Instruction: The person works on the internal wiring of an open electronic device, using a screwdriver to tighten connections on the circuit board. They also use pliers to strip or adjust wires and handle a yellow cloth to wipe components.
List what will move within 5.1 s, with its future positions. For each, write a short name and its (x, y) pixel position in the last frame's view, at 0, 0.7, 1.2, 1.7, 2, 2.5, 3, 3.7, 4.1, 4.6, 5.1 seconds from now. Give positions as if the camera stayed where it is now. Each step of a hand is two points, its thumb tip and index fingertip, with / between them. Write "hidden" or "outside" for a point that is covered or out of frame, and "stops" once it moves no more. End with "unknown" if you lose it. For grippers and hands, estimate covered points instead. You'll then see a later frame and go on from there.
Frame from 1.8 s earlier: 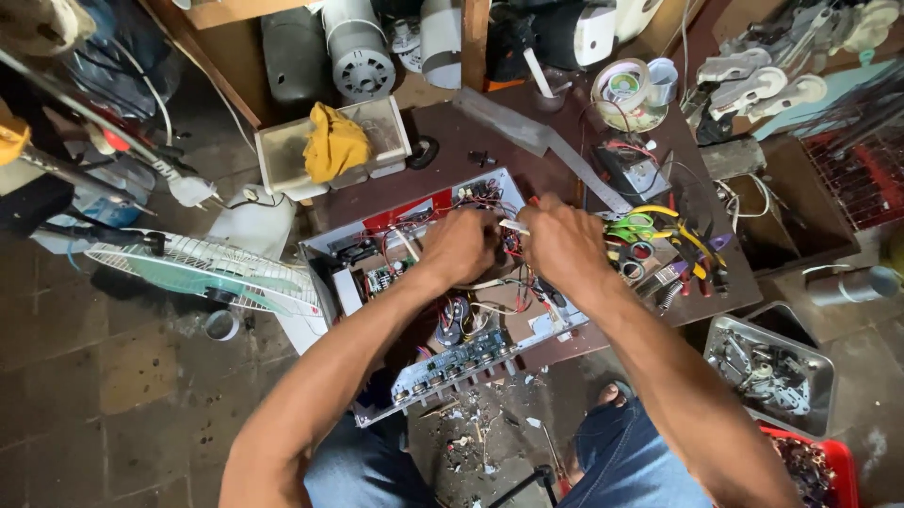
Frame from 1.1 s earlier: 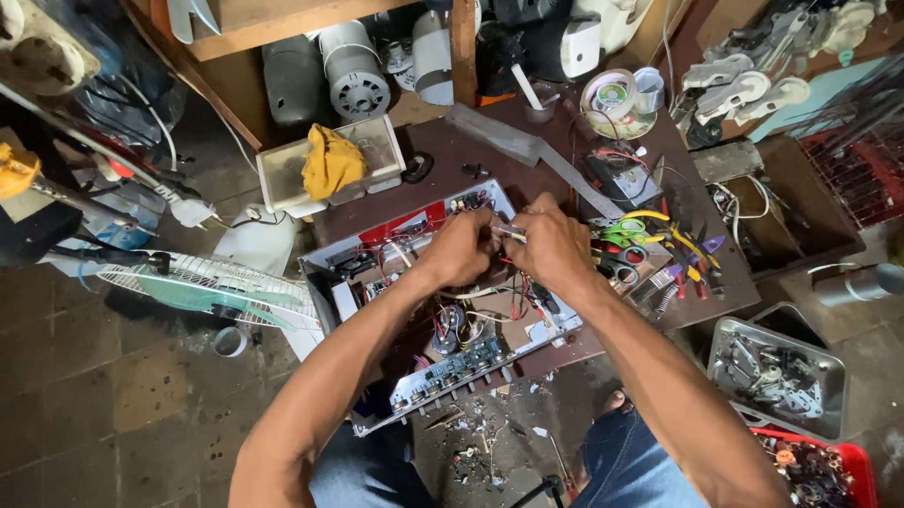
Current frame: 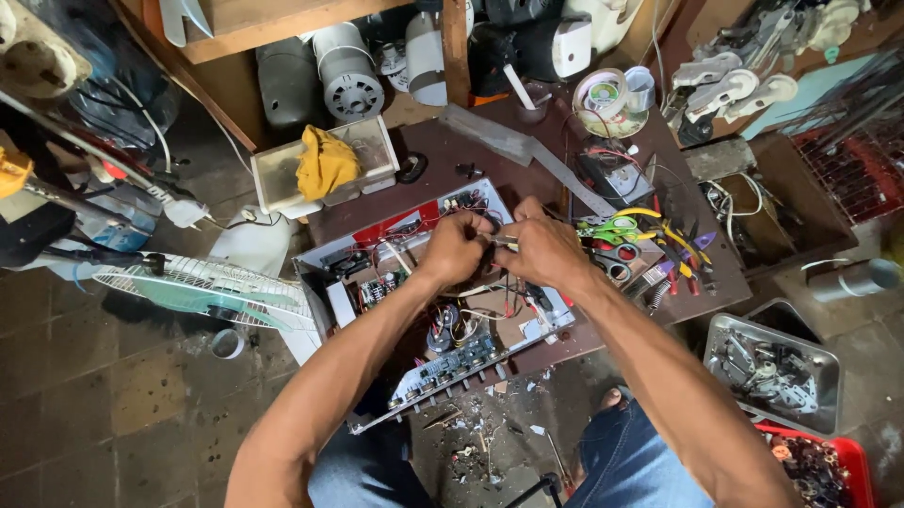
left hand: (491, 244)/(494, 237) (479, 258)/(475, 253) (490, 249)/(479, 247) (483, 261)/(472, 265) (484, 269)/(469, 274) (482, 264)/(474, 262) (495, 259)/(486, 245) (487, 254)/(466, 234) (484, 246)/(459, 228) (484, 249)/(471, 233) (483, 244)/(486, 237)
right hand: (498, 259)/(504, 251) (511, 261)/(504, 251) (499, 260)/(501, 255) (499, 258)/(500, 251) (494, 259)/(498, 251) (500, 260)/(503, 254) (503, 262)/(504, 256) (502, 259)/(501, 252) (497, 257)/(500, 249) (498, 255)/(502, 249) (499, 244)/(505, 230)

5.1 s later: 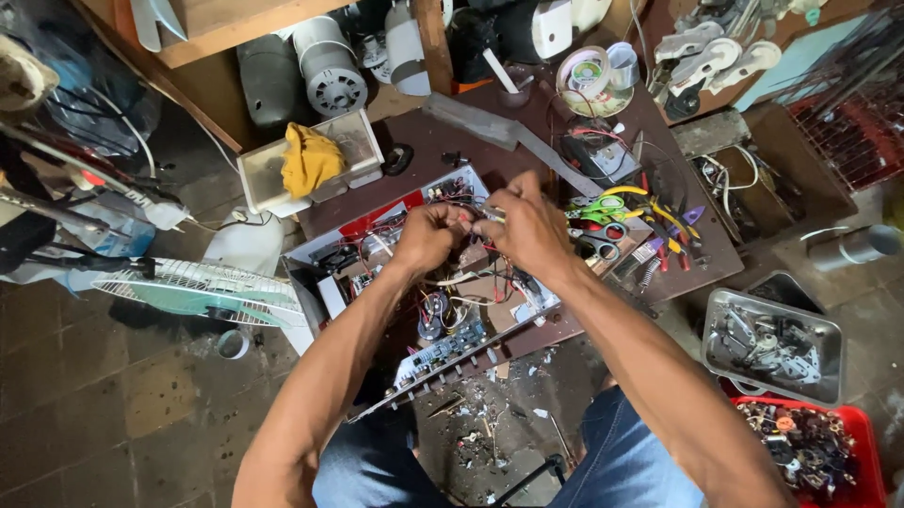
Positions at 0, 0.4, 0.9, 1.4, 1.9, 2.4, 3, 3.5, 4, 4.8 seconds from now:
right hand: (482, 228)/(488, 214) (481, 251)/(511, 246) (493, 260)/(493, 265) (491, 256)/(494, 251) (494, 254)/(496, 256) (487, 255)/(496, 249) (494, 243)/(499, 245) (483, 246)/(493, 247) (480, 247)/(489, 244) (486, 254)/(493, 243)

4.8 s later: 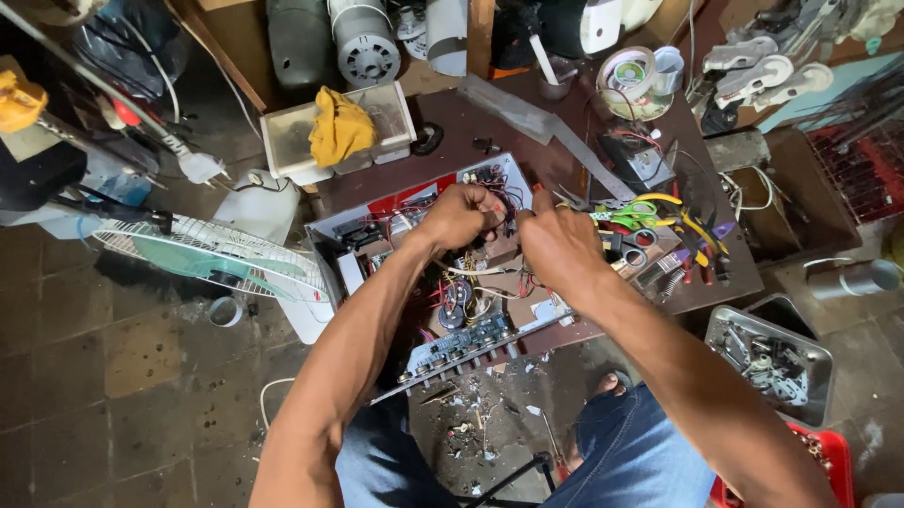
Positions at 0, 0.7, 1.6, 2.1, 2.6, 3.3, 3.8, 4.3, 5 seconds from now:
left hand: (499, 221)/(505, 214) (501, 219)/(504, 212) (503, 220)/(507, 217) (502, 234)/(505, 233) (503, 247)/(505, 248) (485, 238)/(494, 231) (515, 231)/(511, 231) (512, 227)/(512, 238) (510, 222)/(511, 229)
right hand: (523, 247)/(529, 236) (510, 246)/(527, 234) (519, 231)/(521, 214) (522, 238)/(519, 226) stops

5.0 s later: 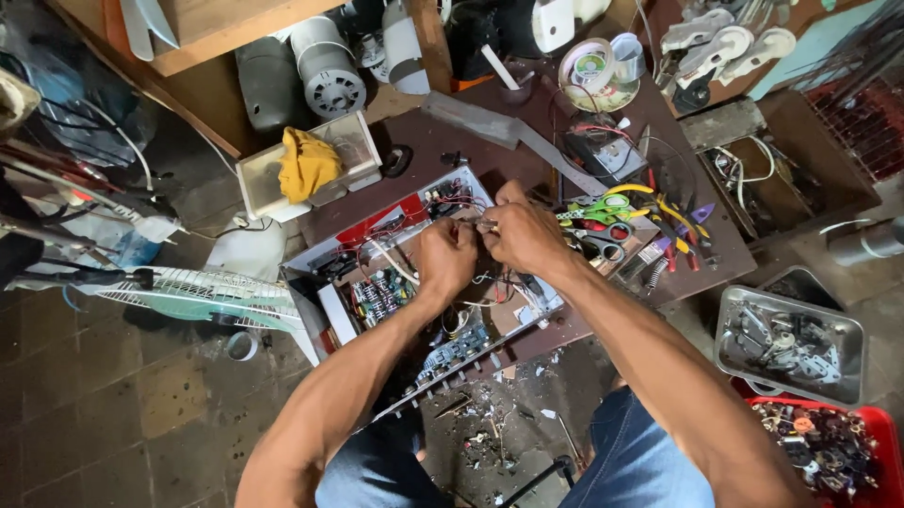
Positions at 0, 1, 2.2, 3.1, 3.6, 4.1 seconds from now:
small silver metal cutter: (484, 223) (483, 223) (487, 220) (548, 215) stops
left hand: (472, 236)/(477, 242) (458, 228)/(469, 233) (469, 233)/(471, 237) (198, 366)/(206, 353) (276, 470)/(285, 483) (205, 434)/(204, 429)
right hand: (484, 242)/(486, 238) (489, 240)/(487, 237) (491, 237)/(492, 236) (554, 218)/(561, 196) (562, 231)/(560, 199) (573, 225)/(569, 200)

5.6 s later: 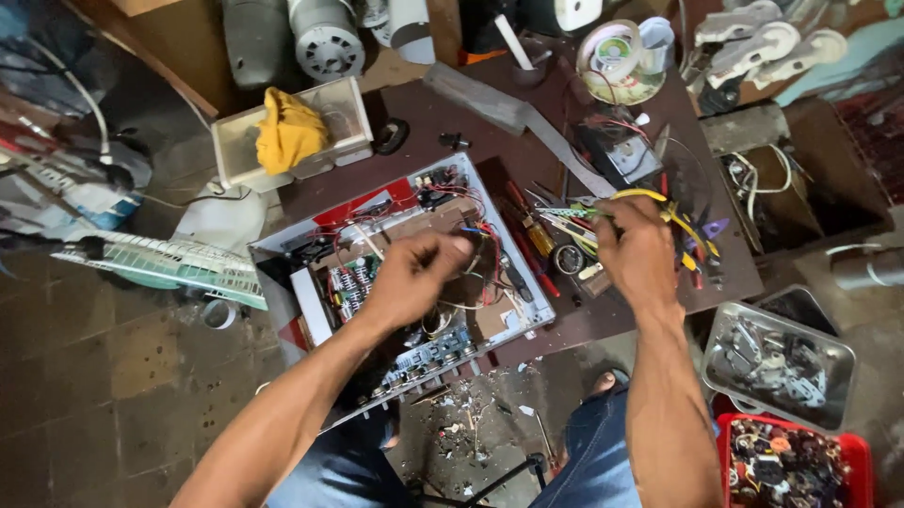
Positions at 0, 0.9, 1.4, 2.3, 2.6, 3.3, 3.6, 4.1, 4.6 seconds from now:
yellow lighter: (540, 237) (564, 229) (583, 222) (482, 253) (478, 255) stops
left hand: (462, 248)/(467, 257) (464, 244)/(460, 243) (405, 290)/(411, 250) (379, 315)/(383, 288) (379, 307)/(379, 280) stops
right hand: (596, 222)/(595, 209) (542, 245)/(551, 241) (583, 206)/(625, 172) (462, 266)/(467, 242) (454, 280)/(471, 257) (442, 266)/(469, 251) stops

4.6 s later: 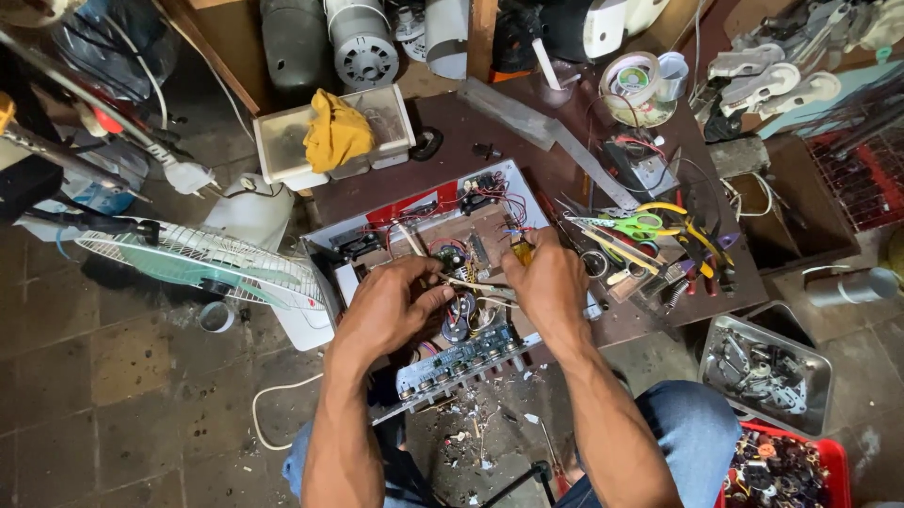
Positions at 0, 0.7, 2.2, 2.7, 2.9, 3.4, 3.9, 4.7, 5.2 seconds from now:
yellow lighter: (521, 251) (520, 250) (520, 249) (519, 250) (519, 250) (519, 248) (568, 249) (599, 240) (603, 231)
left hand: (451, 295)/(446, 272) (451, 295)/(445, 271) (449, 294)/(445, 270) (451, 296)/(446, 271) (451, 295)/(446, 270) (449, 292)/(445, 268) (449, 286)/(442, 264) (446, 264)/(439, 255) (502, 242)/(507, 224)
right hand: (500, 264)/(520, 250) (497, 261)/(518, 249) (500, 262)/(518, 250) (497, 262)/(517, 250) (499, 262)/(519, 249) (501, 264)/(520, 253) (561, 234)/(579, 213) (592, 249)/(602, 220) (610, 227)/(601, 218)

